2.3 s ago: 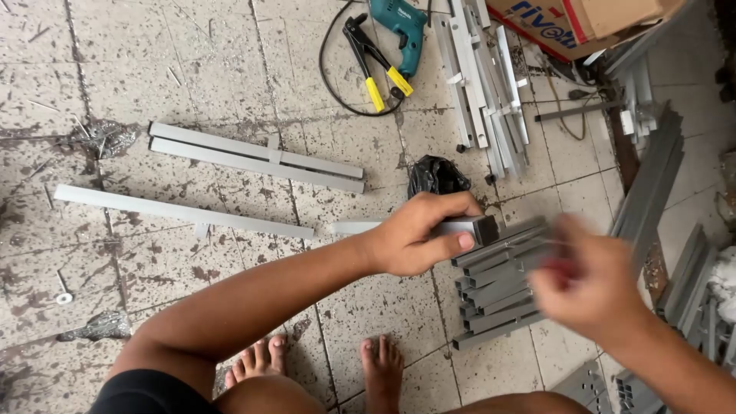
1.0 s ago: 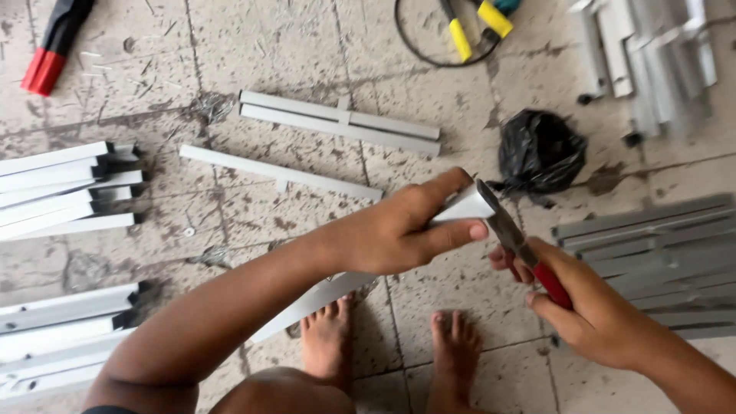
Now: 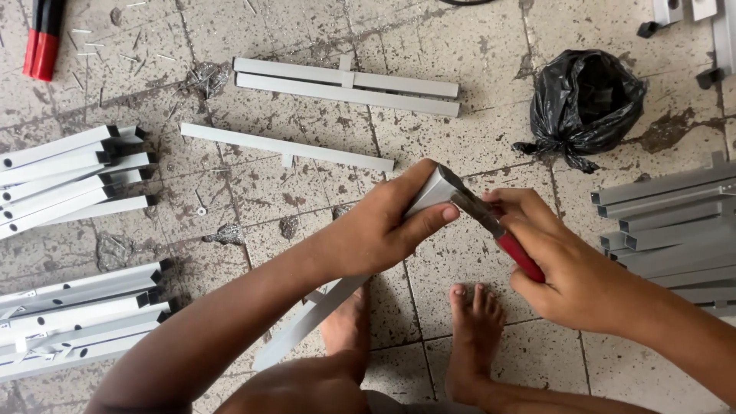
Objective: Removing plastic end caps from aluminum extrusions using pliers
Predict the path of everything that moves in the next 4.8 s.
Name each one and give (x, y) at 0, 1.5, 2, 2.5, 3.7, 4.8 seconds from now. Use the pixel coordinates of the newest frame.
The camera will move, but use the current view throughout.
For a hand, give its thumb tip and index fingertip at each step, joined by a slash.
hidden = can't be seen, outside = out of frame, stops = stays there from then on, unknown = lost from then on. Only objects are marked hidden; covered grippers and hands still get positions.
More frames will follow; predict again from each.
red-handled pliers: (497, 230) (480, 238) (473, 246) (477, 250) (469, 260) (466, 274)
square aluminum tube with bracket: (351, 274) (368, 285) (366, 288) (360, 291) (342, 297) (339, 303)
black plastic end cap: (449, 178) (432, 213) (437, 222) (442, 234) (424, 260) (419, 270)
left hand: (455, 213)/(439, 213) (417, 227)/(416, 263) (417, 231)/(412, 275) (421, 242)/(410, 282) (412, 266)/(390, 304) (408, 269)/(388, 310)
right hand: (514, 272)/(475, 235) (502, 259)/(487, 261) (489, 277)/(457, 233) (496, 280)/(467, 251) (528, 269)/(492, 272) (524, 297)/(494, 289)

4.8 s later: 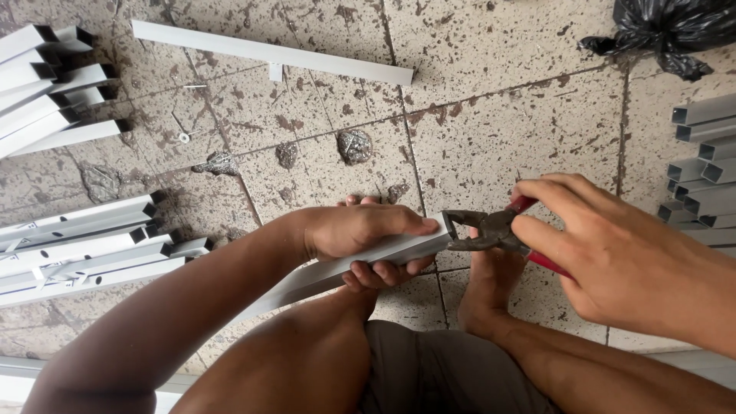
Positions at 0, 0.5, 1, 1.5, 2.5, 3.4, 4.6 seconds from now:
red-handled pliers: (508, 228) (658, 157) outside (722, 87) (613, 142) (613, 142) (628, 159)
square aluminum tube with bracket: (345, 267) (454, 244) (520, 296) (367, 147) (365, 136) hidden hidden
black plastic end cap: (449, 227) (546, 196) (692, 223) (413, 7) (239, 124) hidden hidden
left hand: (433, 225)/(407, 274) (521, 270)/(517, 246) (602, 271)/(628, 263) (477, 124)/(462, 84) (447, 166)/(462, 123) outside outside
right hand: (576, 253)/(539, 243) (635, 223)/(626, 174) outside (713, 152)/(707, 122) outside unknown

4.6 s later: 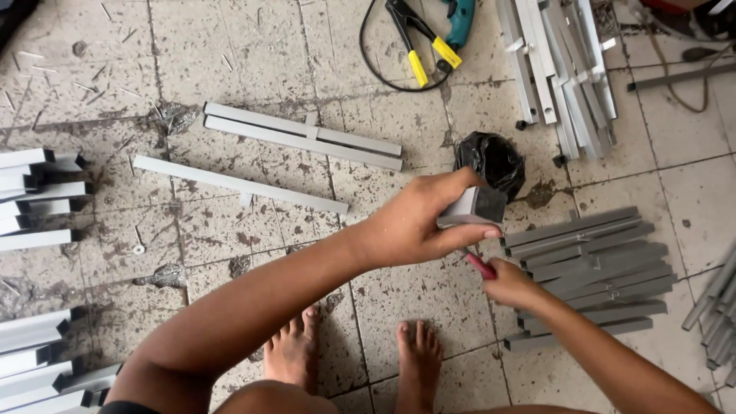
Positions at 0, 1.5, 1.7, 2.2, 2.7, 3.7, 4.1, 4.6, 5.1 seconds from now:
red-handled pliers: (478, 265) hidden (512, 234) (444, 252) (453, 262) stops
square aluminum tube with bracket: (458, 210) (380, 195) (331, 166) (286, 164) stops
square aluminum tube with bracket: (241, 185) (241, 185) (241, 185) (241, 185) (235, 188) (410, 225) (411, 235) (413, 229) (418, 229)
black plastic end cap: (490, 205) (479, 165) hidden hidden hidden hidden hidden hidden hidden
left hand: (489, 237)/(486, 210) (445, 217)/(438, 184) (463, 190)/(466, 147) (344, 191)/(361, 176) (333, 224)/(345, 206) (460, 240)/(467, 198) (462, 258)/(468, 218) (465, 251)/(466, 215) (463, 254)/(460, 220)

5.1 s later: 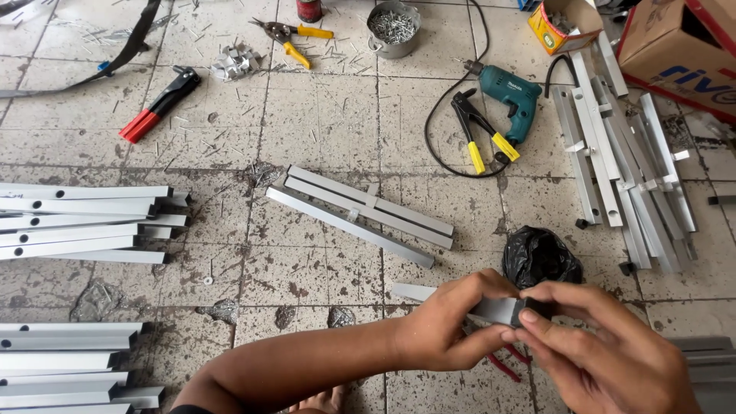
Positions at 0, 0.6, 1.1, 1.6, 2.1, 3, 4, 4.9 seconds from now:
red-handled pliers: (506, 362) (486, 342) (519, 343) (619, 359) (692, 329) (486, 332) (488, 349) (488, 349)
square aluminum tube with bracket: (466, 304) (462, 263) (442, 267) (402, 272) (383, 270) (323, 218) (334, 268) (446, 296)
black plastic end cap: (529, 312) (500, 257) (494, 261) (486, 281) (488, 296) (261, 174) hidden hidden
black plastic end cap: hidden hidden hidden hidden hidden hidden (557, 266) (527, 318)
left hand: (508, 335)/(507, 302) (489, 273)/(496, 276) (479, 277)/(484, 285) (469, 290)/(482, 291) (479, 319)/(468, 314) (314, 198)/(301, 184) (407, 279)/(405, 267) (489, 323)/(502, 305)
right hand: (522, 343)/(518, 315) (487, 356)/(497, 316) (528, 376)/(527, 356) (622, 373)/(624, 364) (608, 341)/(611, 341) (512, 356)/(514, 332) (550, 277)/(550, 261) (548, 350)/(539, 315)

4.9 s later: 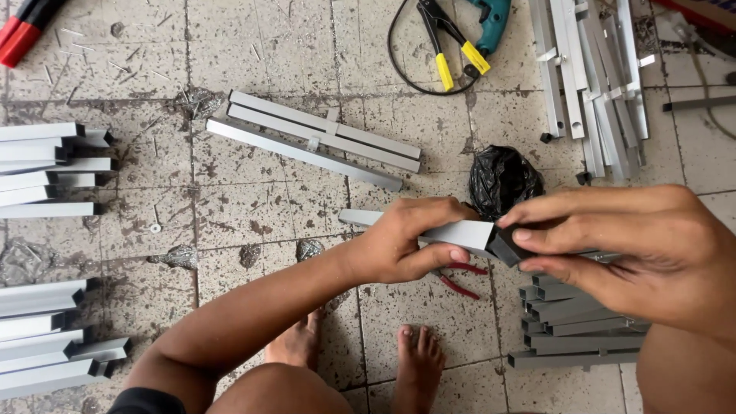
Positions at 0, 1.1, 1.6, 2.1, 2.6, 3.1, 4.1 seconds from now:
red-handled pliers: (460, 278) (438, 275) (655, 255) (713, 208) (621, 196) (523, 199) (459, 263)
square aluminum tube with bracket: (420, 229) (368, 204) (335, 210) (310, 204) (308, 210) (325, 215) (302, 157)
black plastic end cap: (506, 244) (441, 174) (450, 194) (430, 196) (426, 210) (444, 206) hidden
left hand: (464, 251)/(477, 231) (435, 204)/(445, 186) (430, 214)/(422, 215) (422, 239)/(399, 223) (418, 245)/(400, 234) (438, 237)/(443, 228) (361, 188)/(363, 183)
right hand: (526, 274)/(520, 240) (457, 307)/(457, 262) (581, 245)/(597, 227) (592, 212)/(583, 190) (553, 211)/(555, 181) (556, 226)/(569, 211) (481, 266)/(482, 245)

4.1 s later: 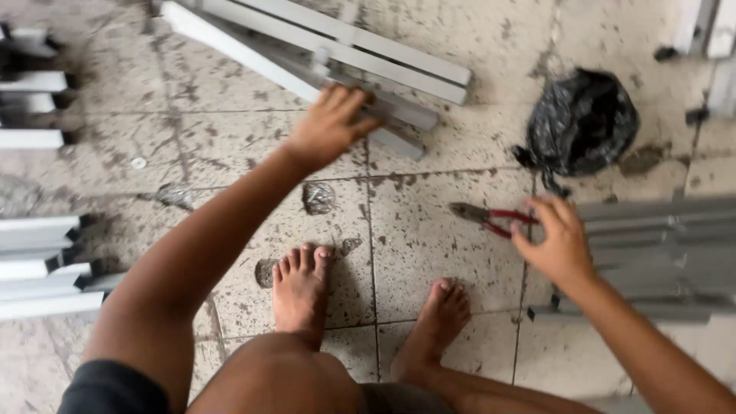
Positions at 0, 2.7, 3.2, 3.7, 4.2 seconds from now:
square aluminum tube with bracket: (293, 80) (275, 114) stops
square aluminum tube: hidden (557, 123) (506, 347) outside outside
left hand: (376, 125)/(379, 117) (590, 160)/(572, 129) (556, 364)/(538, 353) outside outside
right hand: (519, 227)/(526, 202) (551, 108)/(569, 95) (585, 157)/(588, 137) (585, 146)/(581, 117) (583, 163)/(618, 161)

